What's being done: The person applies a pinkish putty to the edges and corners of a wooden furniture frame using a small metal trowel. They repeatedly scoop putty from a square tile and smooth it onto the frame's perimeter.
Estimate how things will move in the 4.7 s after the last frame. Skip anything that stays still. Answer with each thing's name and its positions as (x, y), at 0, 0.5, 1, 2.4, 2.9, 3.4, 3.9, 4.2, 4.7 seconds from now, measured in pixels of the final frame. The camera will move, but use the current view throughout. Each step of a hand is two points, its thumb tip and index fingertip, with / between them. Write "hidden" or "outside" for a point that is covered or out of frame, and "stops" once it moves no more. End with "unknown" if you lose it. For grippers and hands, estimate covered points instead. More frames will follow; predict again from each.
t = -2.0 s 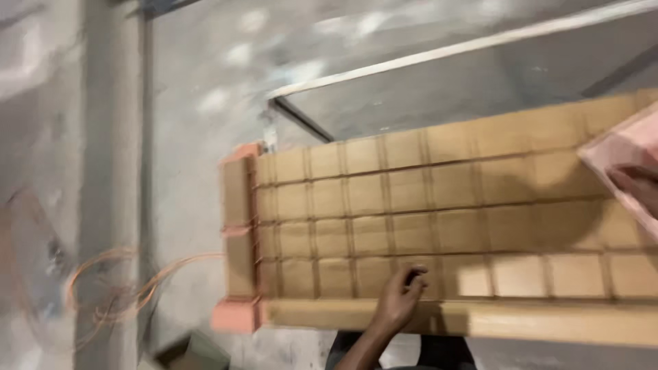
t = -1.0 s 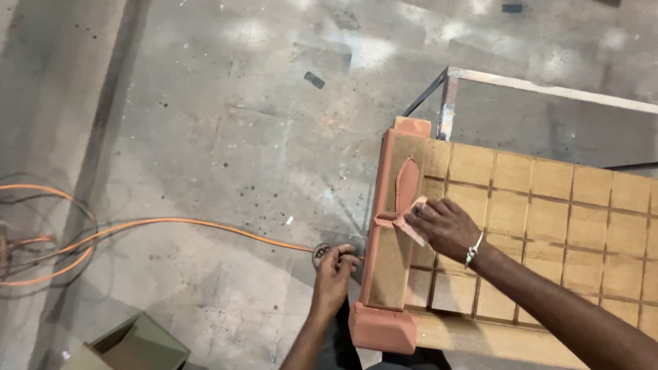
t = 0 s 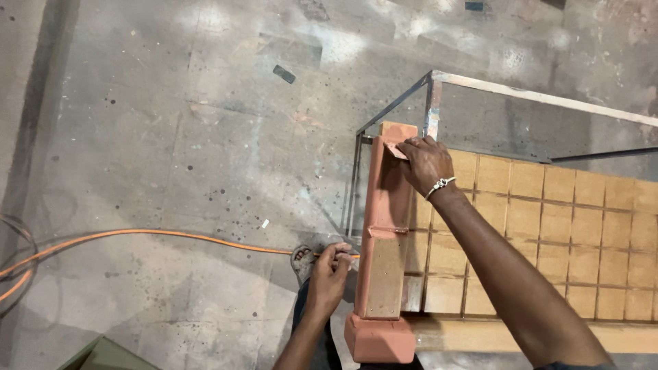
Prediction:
small flat metal putty trowel: (397, 151) (400, 186) (412, 167) (401, 193) (392, 190) (386, 257) (386, 245) (392, 261) (389, 248)
left hand: (347, 255)/(349, 247) (338, 256)/(342, 248) (338, 253)/(342, 245) (336, 262)/(339, 254) (339, 272)/(340, 260) (340, 298)/(341, 285) (341, 306)/(342, 294) (337, 303)/(339, 291) (333, 296)/(337, 284)
right hand: (405, 163)/(400, 149) (422, 199)/(407, 179) (422, 175)/(414, 160) (415, 204)/(397, 194) (398, 196)/(392, 185) (401, 263)/(379, 254) (394, 254)/(387, 238) (404, 271)/(392, 254) (401, 264)/(393, 246)

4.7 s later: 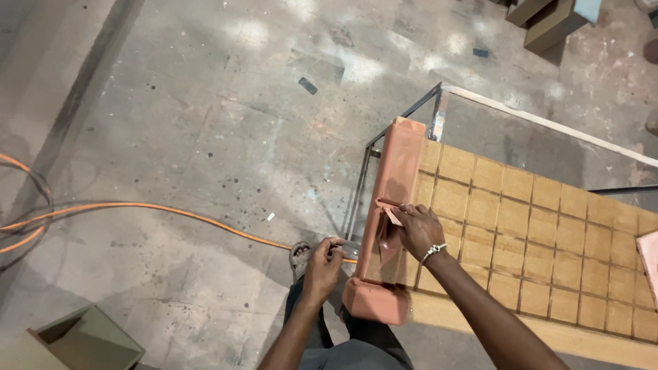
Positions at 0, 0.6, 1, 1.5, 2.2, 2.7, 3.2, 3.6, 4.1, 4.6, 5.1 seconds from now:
small flat metal putty trowel: (392, 215) (392, 244) (381, 224) (374, 258) (393, 268) (390, 261) (475, 245) (504, 232) (523, 257) (654, 313) outside
left hand: (338, 249)/(342, 241) (333, 262)/(334, 254) (344, 284)/(346, 276) (352, 293)/(351, 285) (347, 295)/(347, 287) (366, 269)/(366, 263) (409, 247)/(411, 243) (467, 242)/(468, 236) (433, 200)/(438, 205) (498, 205)/(500, 210) (511, 218)/(530, 210)
right hand: (402, 230)/(395, 213) (413, 260)/(387, 244) (388, 229)/(378, 217) (386, 255)/(369, 253) (404, 268)/(384, 261) (404, 268)/(395, 257) (481, 259)/(473, 237) (519, 249)/(521, 225) (524, 266)/(531, 260) (650, 311)/outside outside

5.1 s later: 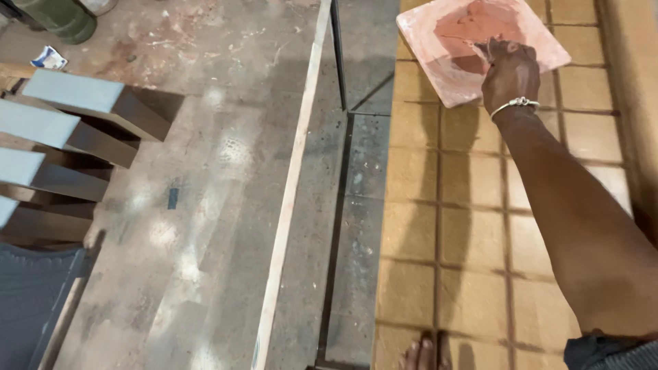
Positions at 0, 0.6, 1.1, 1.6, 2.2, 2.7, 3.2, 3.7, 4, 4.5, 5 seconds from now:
small flat metal putty trowel: (485, 49) (478, 234) outside outside outside outside outside outside outside outside outside
left hand: (442, 345)/(426, 318) (427, 341)/(434, 323) outside outside outside outside outside outside outside outside outside
right hand: (497, 68)/(488, 52) (520, 239)/(500, 224) outside outside outside outside outside outside outside outside outside

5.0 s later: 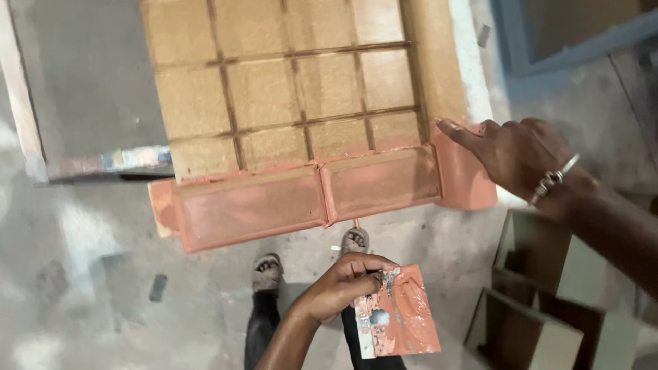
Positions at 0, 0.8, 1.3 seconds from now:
small flat metal putty trowel: (397, 311) (448, 297) (396, 286)
left hand: (378, 283)/(395, 272) (423, 271)/(441, 253) (373, 270)/(391, 250)
right hand: (480, 142)/(439, 112) (506, 289)/(458, 251) (479, 284)/(442, 251)

